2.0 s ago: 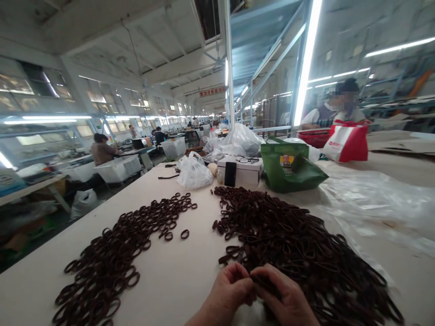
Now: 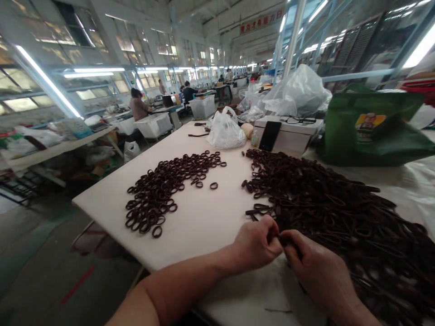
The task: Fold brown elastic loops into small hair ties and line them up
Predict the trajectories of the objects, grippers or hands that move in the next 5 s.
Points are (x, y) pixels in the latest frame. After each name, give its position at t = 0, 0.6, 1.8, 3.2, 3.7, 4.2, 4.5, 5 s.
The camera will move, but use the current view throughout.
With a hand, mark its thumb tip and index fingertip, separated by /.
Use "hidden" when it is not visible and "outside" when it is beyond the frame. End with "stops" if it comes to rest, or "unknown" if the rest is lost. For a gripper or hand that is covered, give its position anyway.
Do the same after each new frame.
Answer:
brown elastic loop: (281, 239) (281, 238) (218, 176) (203, 183) stops
brown elastic loop: hidden hidden hidden (303, 242) (294, 238) (299, 247) (296, 240) (225, 190)
left hand: (273, 238)/(276, 232) (270, 238)/(274, 234) (219, 178)/(219, 177) (282, 253)/(281, 247) (275, 233)/(277, 232) (280, 241)/(280, 238) (273, 230)/(274, 227) (239, 199)/(235, 201)

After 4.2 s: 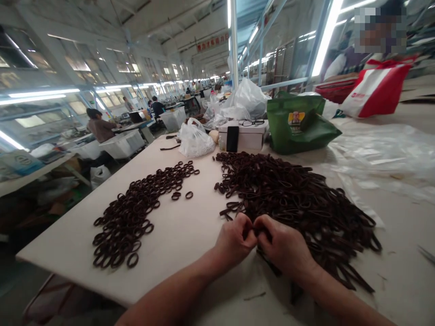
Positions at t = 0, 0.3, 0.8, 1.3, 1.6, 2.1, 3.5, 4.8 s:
brown elastic loop: (255, 232) (252, 227) (194, 197) stops
brown elastic loop: hidden hidden hidden (246, 218) (253, 231) (245, 228) (199, 197) (200, 198)
left hand: (248, 231)/(247, 229) (242, 224)/(242, 221) (211, 203)/(208, 205) (243, 221)/(234, 226) (257, 241)/(247, 240) (243, 225)/(242, 223) (216, 208)/(218, 207) (254, 227)/(246, 228)
right hand: (263, 229)/(257, 228) (259, 227)/(257, 227) (258, 225)/(253, 222) (256, 224)/(249, 212) (256, 228)/(247, 226) (254, 234)/(250, 236) (261, 223)/(255, 221) (253, 230)/(246, 218)

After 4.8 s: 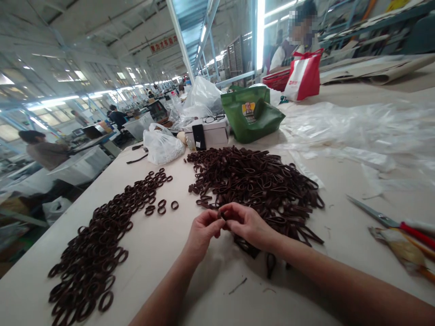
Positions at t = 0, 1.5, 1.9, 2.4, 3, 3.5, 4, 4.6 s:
brown elastic loop: (222, 217) (227, 220) (155, 209) (154, 214) stops
brown elastic loop: hidden hidden (203, 204) (204, 203) (228, 216) (231, 219) (222, 221) (230, 220)
left hand: (226, 220)/(220, 223) (220, 222)/(219, 221) (165, 206)/(162, 204) (199, 204)/(200, 203) (229, 222)/(223, 223) (233, 230)/(228, 229) (219, 220)/(220, 219) (224, 224)/(223, 223)
right hand: (226, 222)/(219, 213) (235, 220)/(230, 220) (232, 215)/(227, 214) (231, 215)/(226, 214) (234, 218)/(220, 209) (234, 216)/(223, 211) (230, 225)/(228, 228) (236, 218)/(232, 217)

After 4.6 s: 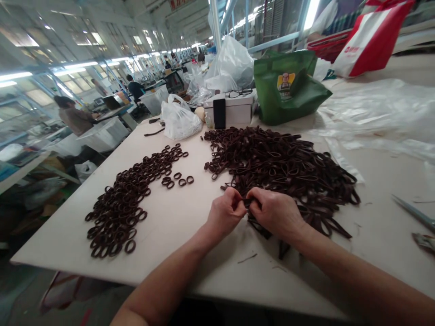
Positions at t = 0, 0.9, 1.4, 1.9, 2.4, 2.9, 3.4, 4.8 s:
red and yellow handled scissors: (420, 219) (420, 219) (420, 219) (420, 219) outside outside outside outside
brown elastic loop: (246, 202) (197, 175) stops
brown elastic loop: hidden (230, 189) (229, 188) (241, 203) (259, 224) hidden hidden hidden
left hand: (240, 204)/(239, 203) (226, 192)/(227, 192) (227, 184)/(221, 183) unknown
right hand: (254, 200)/(249, 199) (252, 193)/(248, 194) (253, 192)/(249, 192) (303, 172)/(296, 171) outside outside outside outside

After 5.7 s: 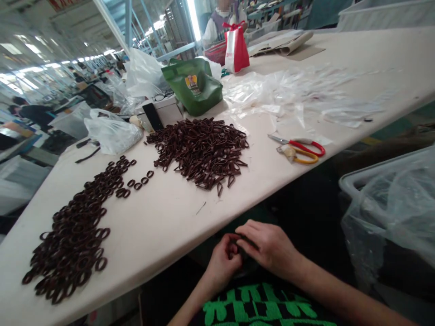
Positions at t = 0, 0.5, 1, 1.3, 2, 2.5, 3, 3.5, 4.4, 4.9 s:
brown elastic loop: (238, 244) (238, 245) (237, 238) (237, 240) (236, 245) (134, 211) (119, 204) stops
brown elastic loop: hidden hidden hidden hidden hidden hidden (189, 177) (195, 177) (210, 186) (207, 183)
left hand: (242, 257)/(241, 242) (237, 251)/(235, 250) (235, 246)/(235, 242) (234, 244)/(236, 239) (229, 248)/(232, 243) (140, 208)/(139, 209) (190, 178)/(194, 177) (191, 172)/(193, 180) (216, 194)/(210, 195) (208, 186)/(207, 187)
right hand: (242, 238)/(238, 236) (241, 245)/(237, 244) (239, 239)/(240, 239) (239, 243)/(242, 243) (235, 245)/(240, 246) (234, 254)/(232, 256) (203, 191)/(200, 194) (212, 174)/(208, 167) (216, 185)/(208, 186) (214, 192)/(214, 192)

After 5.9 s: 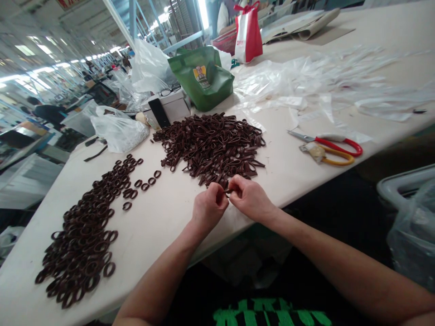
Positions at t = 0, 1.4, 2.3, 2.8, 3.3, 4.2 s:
brown elastic loop: (227, 191) (159, 180) (159, 180) (159, 180) (159, 180) hidden
brown elastic loop: hidden (193, 175) (226, 193) (224, 194) (227, 191) (167, 181)
left hand: (221, 196)/(221, 196) (195, 173)/(190, 179) (229, 199)/(221, 199) (221, 193)/(220, 192) (222, 194)/(221, 195) (176, 178)/(174, 181)
right hand: (234, 193)/(232, 192) (226, 195)/(223, 195) (229, 190)/(224, 187) (231, 198)/(229, 198) (235, 193)/(232, 192) (231, 188)/(229, 189)

